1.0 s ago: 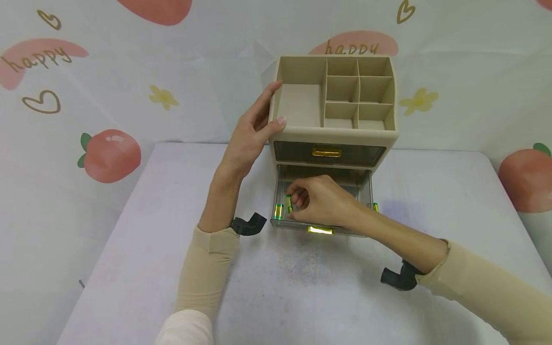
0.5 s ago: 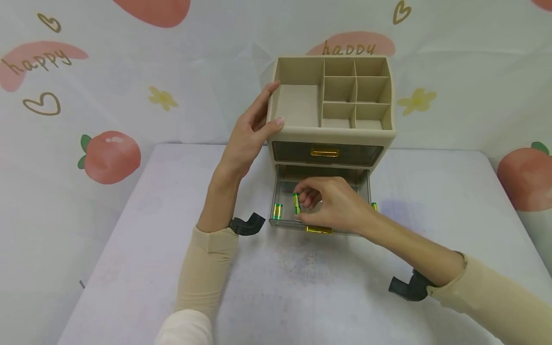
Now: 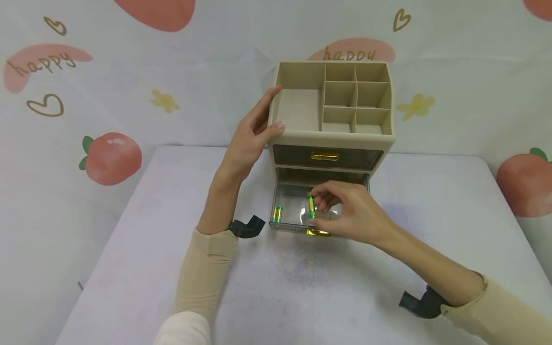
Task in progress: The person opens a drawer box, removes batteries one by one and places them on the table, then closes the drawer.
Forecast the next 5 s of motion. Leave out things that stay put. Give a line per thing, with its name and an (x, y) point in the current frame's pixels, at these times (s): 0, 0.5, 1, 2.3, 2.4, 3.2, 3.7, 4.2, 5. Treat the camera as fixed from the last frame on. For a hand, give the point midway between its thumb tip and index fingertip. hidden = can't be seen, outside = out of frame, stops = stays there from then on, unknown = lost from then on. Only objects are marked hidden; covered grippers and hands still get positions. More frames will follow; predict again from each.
green and gold battery: (311, 207) (331, 207) (356, 202) (380, 207) (381, 208) (380, 222) (377, 228) (377, 232) (373, 238)
right hand: (309, 213) (330, 213) (355, 210) (381, 212) (382, 213) (383, 226) (380, 232) (378, 237) (373, 240)

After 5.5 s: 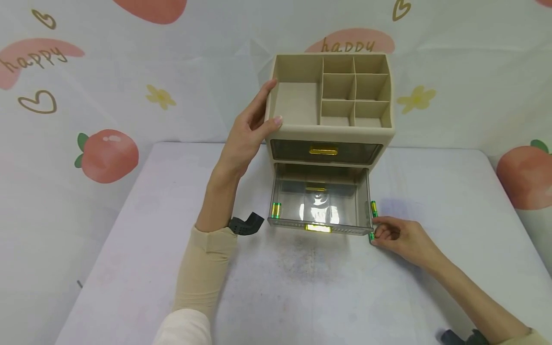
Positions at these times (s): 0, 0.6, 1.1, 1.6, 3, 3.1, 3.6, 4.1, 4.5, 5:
right hand: (372, 236) (373, 234) (380, 223) (383, 210) (354, 200) (349, 200) (331, 199) (317, 200) (303, 203) (291, 204)

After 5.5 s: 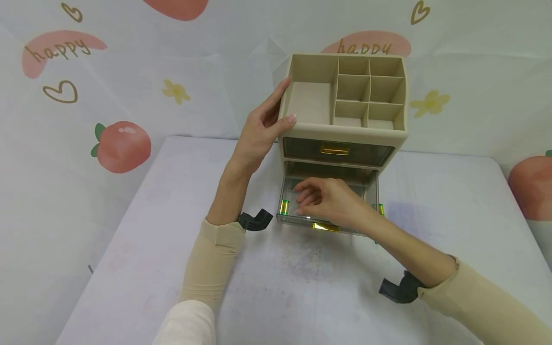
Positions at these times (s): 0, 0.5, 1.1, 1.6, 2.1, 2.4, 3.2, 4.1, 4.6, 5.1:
green and gold battery: (285, 207) (285, 207) (285, 207) (285, 206) (285, 206) (286, 204) (286, 204) (290, 201) (294, 199) (302, 198)
right hand: (294, 203) (289, 207) (286, 209) (286, 209) (287, 209) (284, 209) (284, 209) (288, 204) (292, 203) (301, 202)

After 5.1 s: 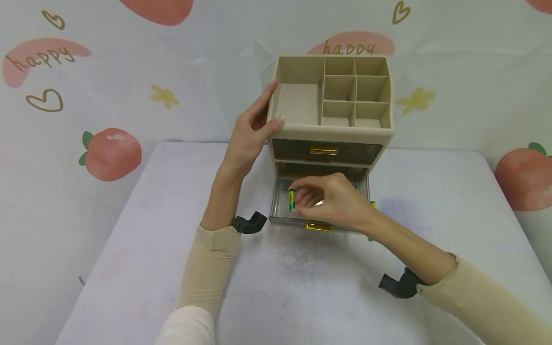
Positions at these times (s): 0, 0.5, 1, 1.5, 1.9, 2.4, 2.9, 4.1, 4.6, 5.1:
green and gold battery: (292, 199) (308, 205) (327, 206) (352, 204) (370, 204) (380, 209) (384, 213) (381, 226) (379, 230) (377, 231)
right hand: (292, 204) (309, 206) (329, 210) (354, 209) (373, 209) (382, 215) (387, 218) (383, 230) (381, 234) (379, 235)

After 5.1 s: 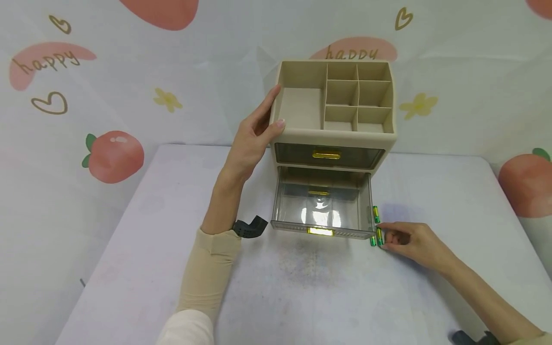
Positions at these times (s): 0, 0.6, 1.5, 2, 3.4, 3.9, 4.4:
right hand: (381, 240) (380, 239) (366, 256) (355, 263) (323, 248) (322, 243) (323, 233)

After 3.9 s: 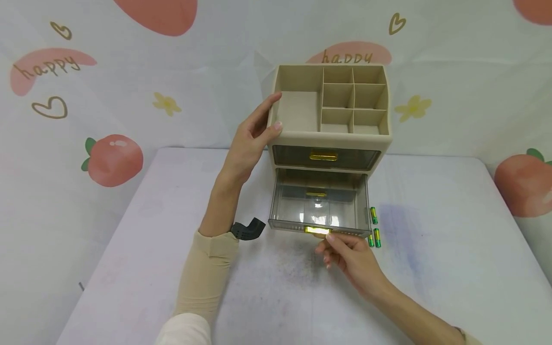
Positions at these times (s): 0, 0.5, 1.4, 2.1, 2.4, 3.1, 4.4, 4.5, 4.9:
clear drawer with gold handle: (319, 208) (321, 203) (322, 193) (321, 188) (321, 184) (321, 180) stops
right hand: (320, 244) (321, 233) (321, 213) (320, 201) (320, 195) (320, 186) (318, 190) (317, 191) (314, 197)

